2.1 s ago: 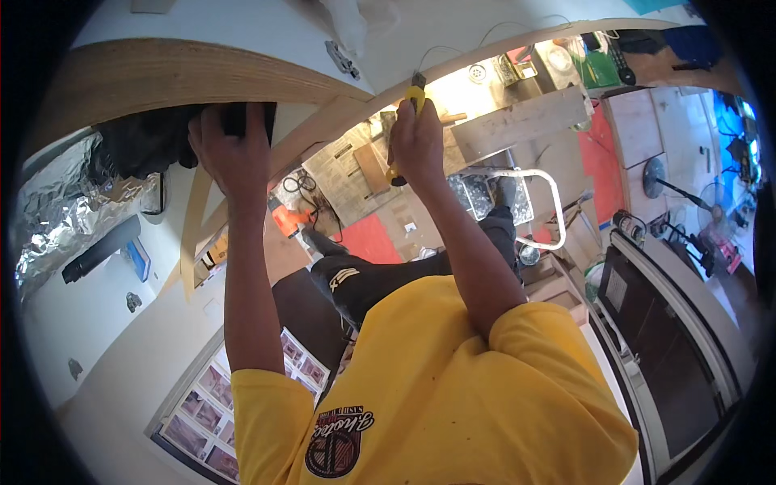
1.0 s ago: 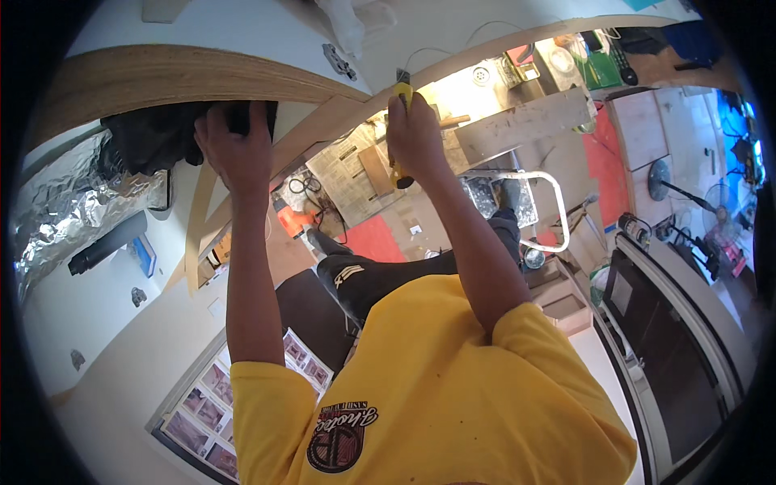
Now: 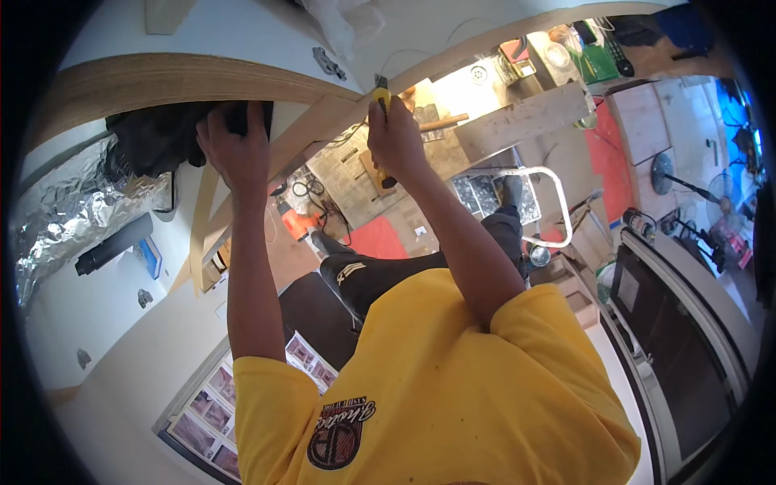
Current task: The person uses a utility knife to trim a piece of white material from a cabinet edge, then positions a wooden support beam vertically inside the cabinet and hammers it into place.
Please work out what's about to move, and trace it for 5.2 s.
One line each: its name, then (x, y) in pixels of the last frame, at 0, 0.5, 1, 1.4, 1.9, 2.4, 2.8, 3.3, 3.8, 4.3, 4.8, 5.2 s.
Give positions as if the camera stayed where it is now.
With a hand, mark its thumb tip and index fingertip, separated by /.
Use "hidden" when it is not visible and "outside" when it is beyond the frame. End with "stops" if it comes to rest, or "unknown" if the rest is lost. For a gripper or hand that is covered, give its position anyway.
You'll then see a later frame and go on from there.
yellow utility knife: (382, 119) (376, 124) (376, 127) (379, 122) (382, 114) (383, 114) (578, 32) outside (589, 17) (532, 32) (580, 108) (575, 47)
left hand: (257, 103)/(227, 101) (255, 104)/(224, 102) (256, 103)/(229, 107) (258, 101)/(231, 106) (259, 99)/(234, 102) (259, 104)/(232, 106) (246, 118)/(209, 110) (227, 142)/(200, 137) (233, 159)/(210, 150) (238, 143)/(206, 135) (233, 148)/(211, 143) (227, 163)/(208, 155)
right hand: (370, 107)/(380, 118) (363, 108)/(373, 121) (364, 115)/(374, 127) (374, 128)/(385, 128) (383, 121)/(388, 117) (387, 125)/(376, 97) (566, 17)/(568, 27) outside outside/(582, 8) (516, 10)/(523, 20) (582, 84)/(580, 90) (556, 31)/(562, 39)

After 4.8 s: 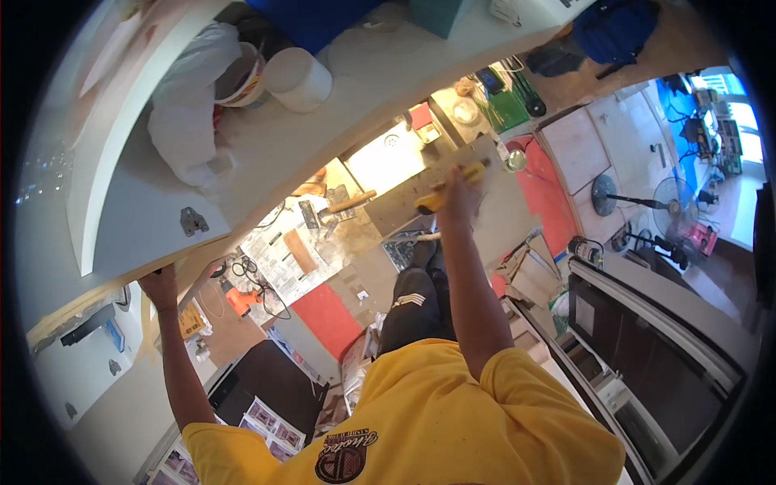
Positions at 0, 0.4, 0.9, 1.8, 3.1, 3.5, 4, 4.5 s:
yellow utility knife: (453, 187) (433, 129) (376, 139) (407, 128) (392, 136) (384, 138) (387, 132) (371, 141)
left hand: (164, 253)/(148, 247) (163, 261)/(149, 254) (170, 251)/(155, 245) (181, 269)/(162, 266) (347, 136)/(347, 113) stops
right hand: (455, 160)/(454, 167) (407, 119)/(420, 122) (357, 125)/(369, 125) (396, 127)/(398, 97) (394, 150)/(397, 117) (387, 152)/(388, 123) (386, 144)/(390, 116) (374, 156)/(376, 125)

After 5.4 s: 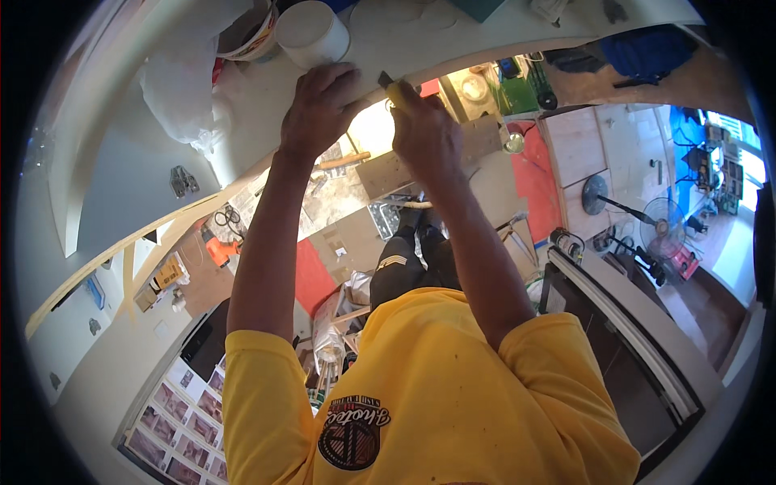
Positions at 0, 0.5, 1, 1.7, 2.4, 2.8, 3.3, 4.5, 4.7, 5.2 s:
yellow utility knife: (398, 98) (390, 111) (407, 95) (417, 91) (390, 108) (417, 88) (385, 109) (391, 103) (393, 105) (390, 111)
right hand: (395, 112)/(402, 83) (388, 126)/(394, 99) (403, 112)/(410, 84) (414, 112)/(420, 87) (392, 124)/(396, 93) (410, 107)/(417, 79) (386, 125)/(389, 95) (392, 118)/(395, 91) (392, 122)/(398, 93) (393, 125)/(396, 94)

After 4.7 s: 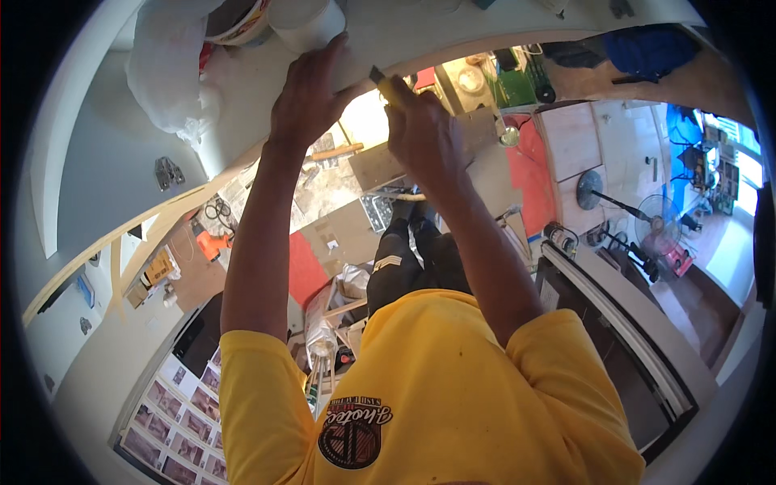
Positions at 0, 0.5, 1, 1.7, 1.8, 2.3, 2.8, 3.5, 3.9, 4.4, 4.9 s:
yellow utility knife: (390, 91) (387, 97) (470, 110) (439, 107) (444, 116) (460, 137) (472, 154) (456, 154) (455, 158) (476, 118) (439, 76)
left hand: (364, 88)/(343, 35) (363, 90)/(341, 35) (355, 86)/(378, 60) (383, 98)/(387, 65) (386, 85)/(392, 56) (376, 75)/(384, 59) (352, 79)/(361, 69) (353, 80)/(378, 59) (370, 69)/(401, 48) (395, 67)/(421, 46) (397, 67)/(396, 39)
right hand: (388, 108)/(396, 78) (389, 112)/(394, 80) (456, 117)/(466, 100) (431, 124)/(444, 104) (437, 134)/(449, 115) (451, 155)/(463, 138) (467, 163)/(479, 148) (447, 166)/(460, 150) (451, 169)/(463, 152) (471, 131)/(485, 109) (441, 98)/(447, 72)

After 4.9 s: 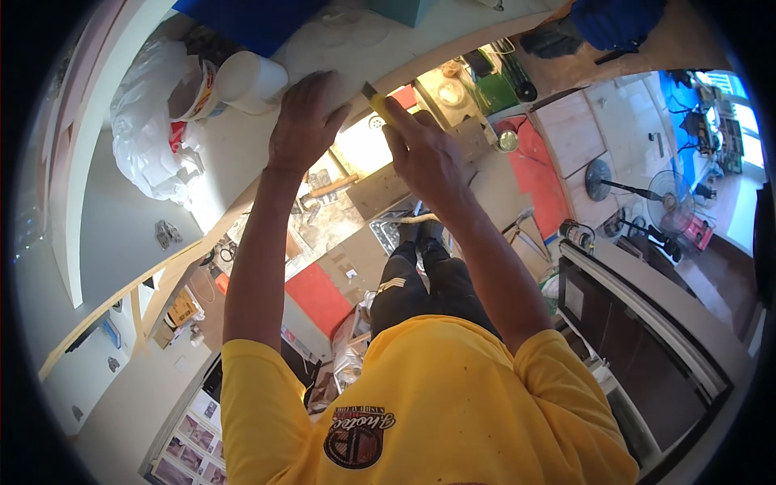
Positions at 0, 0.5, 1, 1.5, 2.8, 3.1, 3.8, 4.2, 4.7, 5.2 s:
yellow utility knife: (382, 108) (381, 110) (382, 107) (388, 98) (392, 89) (396, 93) (399, 85) (404, 88) (407, 86) (410, 81)
right hand: (389, 129)/(389, 102) (388, 126)/(390, 102) (390, 125)/(392, 98) (391, 121)/(391, 96) (400, 109)/(399, 84) (404, 116)/(402, 91) (408, 105)/(407, 81) (413, 108)/(410, 83) (419, 107)/(413, 80) (420, 102)/(417, 75)

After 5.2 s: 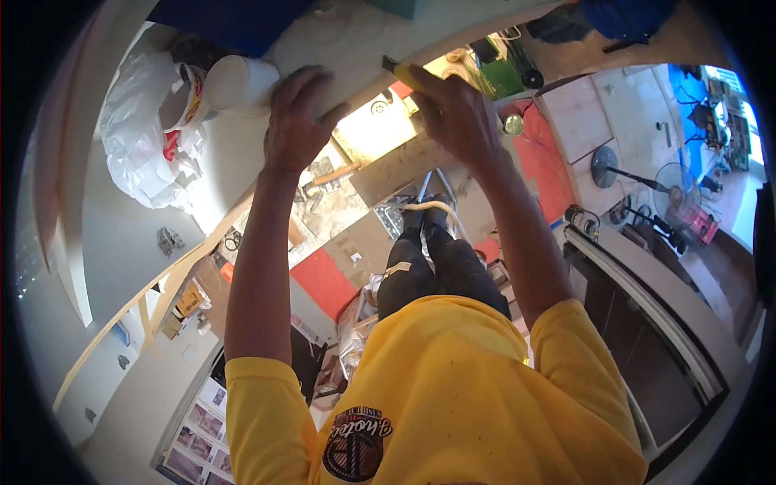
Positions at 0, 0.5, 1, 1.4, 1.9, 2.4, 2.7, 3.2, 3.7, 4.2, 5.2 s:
yellow utility knife: (407, 76) (406, 72) (413, 75) (413, 67) (419, 65) (426, 70) (419, 69) (429, 69) (432, 65) (434, 57) (444, 65)
left hand: (343, 107)/(329, 77) (340, 106)/(327, 77) (341, 106)/(326, 78) (337, 104)/(324, 76) (339, 106)/(348, 70) (360, 93)/(376, 60) (355, 88)/(370, 60) (359, 96)/(376, 69) stops
right hand: (419, 99)/(414, 70) (419, 94)/(413, 65) (423, 96)/(420, 70) (424, 88)/(419, 64) (429, 86)/(423, 61) (435, 92)/(432, 67) (430, 90)/(427, 64) (435, 88)/(433, 65) (442, 86)/(437, 62) (444, 81)/(439, 58) (453, 83)/(448, 59)

